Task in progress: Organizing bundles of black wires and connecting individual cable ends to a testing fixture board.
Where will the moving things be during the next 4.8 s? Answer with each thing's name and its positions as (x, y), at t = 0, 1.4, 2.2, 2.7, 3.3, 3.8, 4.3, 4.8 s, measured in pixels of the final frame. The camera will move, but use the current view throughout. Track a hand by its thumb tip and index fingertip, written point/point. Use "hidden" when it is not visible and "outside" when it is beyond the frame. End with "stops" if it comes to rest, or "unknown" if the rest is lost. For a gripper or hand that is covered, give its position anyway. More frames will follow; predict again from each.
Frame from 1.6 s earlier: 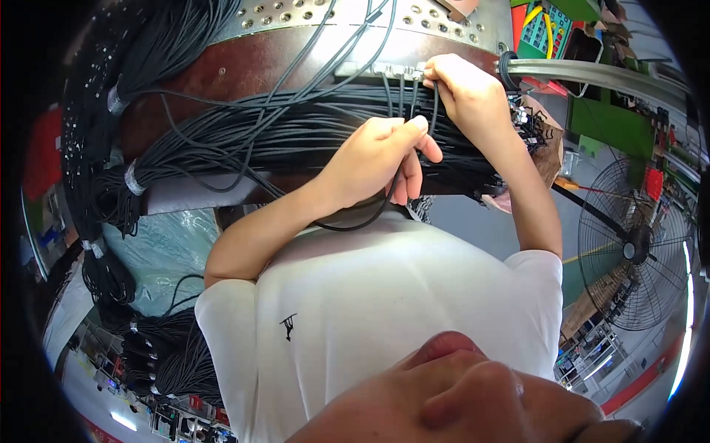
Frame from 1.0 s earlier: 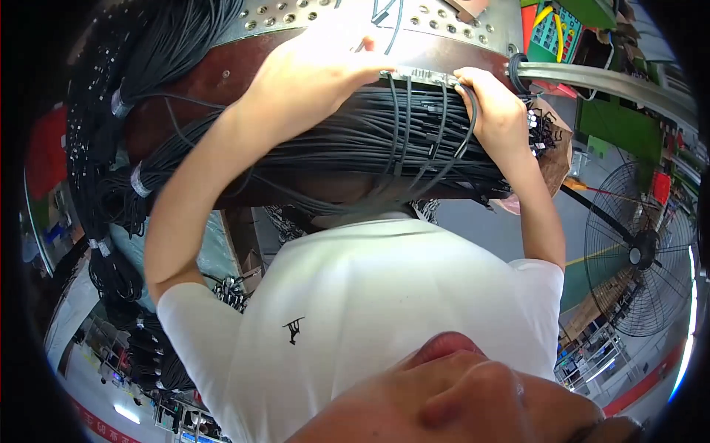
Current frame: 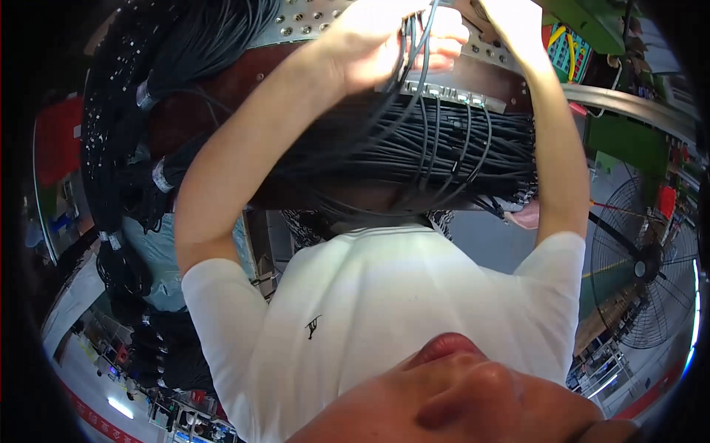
small bunch of black cables: (405, 61) (264, 57) stops
small bunch of black cables: (449, 153) (412, 100) (413, 83) stops
left hand: (445, 4)/(458, 11) (433, 33)/(449, 57) outside outside outside (283, 195)/(281, 186) (289, 176)/(282, 161) (341, 250)/(349, 226)
right hand: outside outside outside outside outside (476, 224)/(478, 208) (478, 202)/(477, 190) (567, 186)/(567, 179)

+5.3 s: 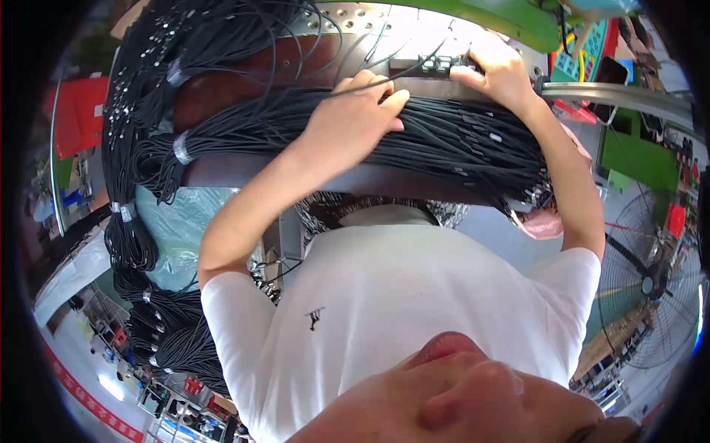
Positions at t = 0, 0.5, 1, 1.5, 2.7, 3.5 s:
slotted metal fixture bar: (422, 62) (422, 62) (422, 62) (422, 62) (422, 62) (455, 87)
small bunch of black cables: (383, 94) (386, 92) (510, 136) (421, 128) (426, 136) (435, 126)
left hand: (397, 125)/(404, 93) (417, 109)/(404, 98) (539, 158)/(530, 160) (426, 129)/(444, 143) (427, 132)/(443, 162) (432, 113)/(464, 134)
right hand: (450, 68)/(459, 43) (580, 184)/(583, 183) (469, 198)/(465, 189) (463, 110)/(459, 95) (450, 91)/(453, 84) (464, 95)/(463, 85)

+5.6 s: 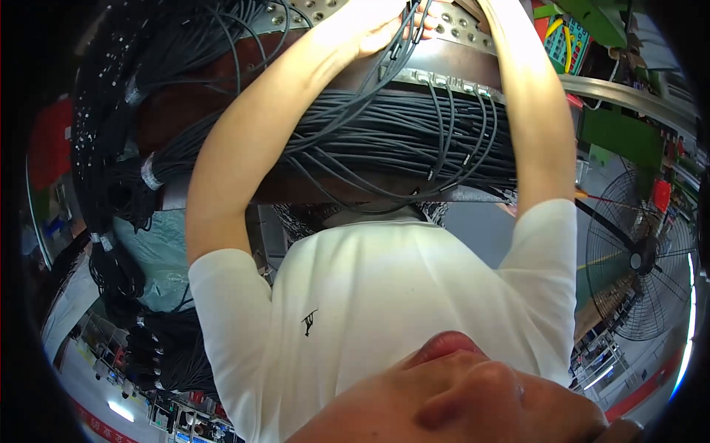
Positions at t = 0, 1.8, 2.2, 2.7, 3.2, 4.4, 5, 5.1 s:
small bunch of black cables: (388, 66) (255, 65) stops
small bunch of black cables: (457, 150) (405, 68) (402, 72) (370, 92) stops
black comb-shaped plastic runner: hidden (403, 50) (403, 50) (403, 50) (403, 50) (403, 50) (481, 64) hidden
left hand: outside outside outside outside (296, 228)/(298, 214) (332, 233)/(335, 219) (414, 116)/(420, 101) (434, 122)/(439, 97)
right hand: outside outside outside outside (569, 163)/(575, 149) (470, 217)/(471, 206) (511, 81)/(517, 73) (603, 140)/(609, 132)

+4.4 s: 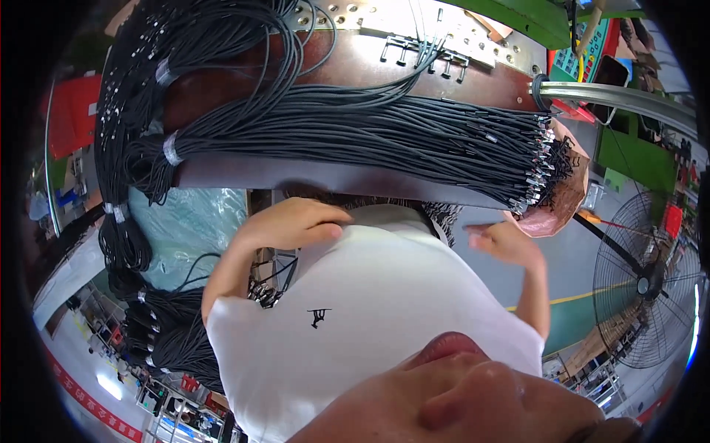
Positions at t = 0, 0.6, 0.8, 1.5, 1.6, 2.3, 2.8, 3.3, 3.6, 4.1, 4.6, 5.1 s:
slotted metal fixture bar: (428, 45) (428, 45) (428, 45) (453, 91) (446, 93) (446, 93) (446, 93) (438, 92) (431, 88) (441, 94) (439, 93) (449, 93)
small bunch of black cables: hidden (430, 109) (426, 107) (446, 148) (444, 143) (409, 151) (406, 143) (385, 155) (414, 141) (426, 156) (429, 152) (441, 143)
black comb-shaped plastic runner: (425, 54) (491, 71) hidden hidden hidden hidden hidden hidden hidden hidden hidden hidden
left hand: (339, 227)/(344, 214) (426, 117)/(432, 103) (443, 121)/(448, 98) (449, 151)/(465, 163) (449, 147)/(464, 160) (418, 127)/(425, 148) (426, 135)/(427, 161) (397, 125)/(423, 127) (406, 117)/(431, 150) (423, 119)/(448, 143) (417, 103)/(436, 122) (255, 55)/outside
right hand: (480, 229)/(482, 218) (523, 91)/(529, 83) (613, 150)/(619, 143) (472, 90)/(467, 72) (489, 108)/(482, 84) (433, 126)/(430, 115) (436, 131)/(434, 121) (460, 97)/(458, 87) (430, 94)/(431, 83) (452, 102)/(454, 93) (451, 98)/(453, 93) (489, 96)/(489, 89)

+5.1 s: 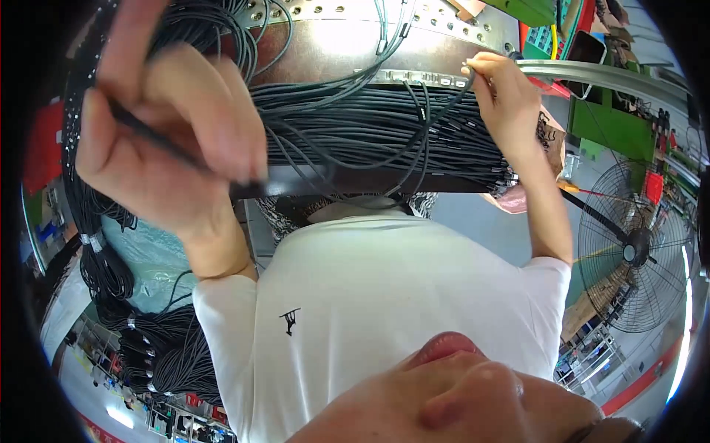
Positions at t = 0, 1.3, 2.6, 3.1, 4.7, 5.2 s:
slotted metal fixture bar: (419, 78) (425, 79) (421, 78) (422, 76) (406, 73) (403, 76)
small bunch of black cables: (364, 75) (364, 75) (364, 75) (375, 62) (236, 58) (146, 71)
small bunch of black cables: (416, 138) (422, 143) (436, 140) (437, 138) (425, 137) (425, 137)
left hand: (192, 69)/outside (454, 127)/(427, 136) (366, 73)/(371, 71) outside outside (128, 10)/(133, 4)
right hand: (462, 79)/(463, 71) (460, 117)/(460, 97) (471, 87)/(465, 77) outside (421, 81)/(418, 60) (418, 84)/(413, 67)

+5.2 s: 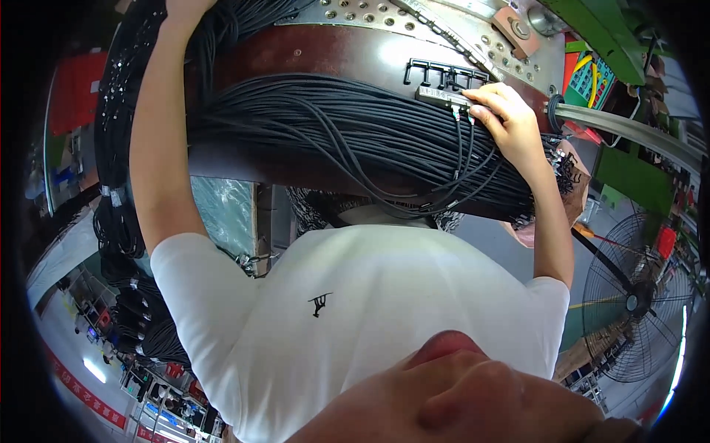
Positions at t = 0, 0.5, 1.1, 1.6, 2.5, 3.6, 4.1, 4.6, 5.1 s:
slotted metal fixture bar: (449, 35) (449, 35) (449, 35) (449, 35) (449, 35) (449, 35) (450, 32) (458, 70) (476, 114)
small bunch of black cables: (216, 33) (247, 32) stops
small bunch of black cables: (468, 161) (464, 98) (446, 78) (450, 77) (445, 85) stops
small bunch of black cables: hidden hidden hidden hidden hidden hidden (429, 112) (518, 162) (459, 152)
black comb-shaped plastic runner: (446, 73) (446, 73) (446, 73) (446, 73) (446, 73) (465, 71) hidden hidden hidden
left hand: outside (478, 27)/(487, 47) outside outside (300, 176)/(296, 160) (473, 177)/(492, 133) (447, 124)/(447, 110) (516, 185)/(505, 157) (470, 154)/(472, 162)
right hand: (473, 111)/(470, 94) (490, 7)/(490, 9) (485, 3)/outside (496, 3)/(502, 3) (482, 214)/(489, 201) (488, 87)/(490, 69) (491, 70)/(500, 61) (497, 80)/(491, 70) (511, 129)/(515, 114)

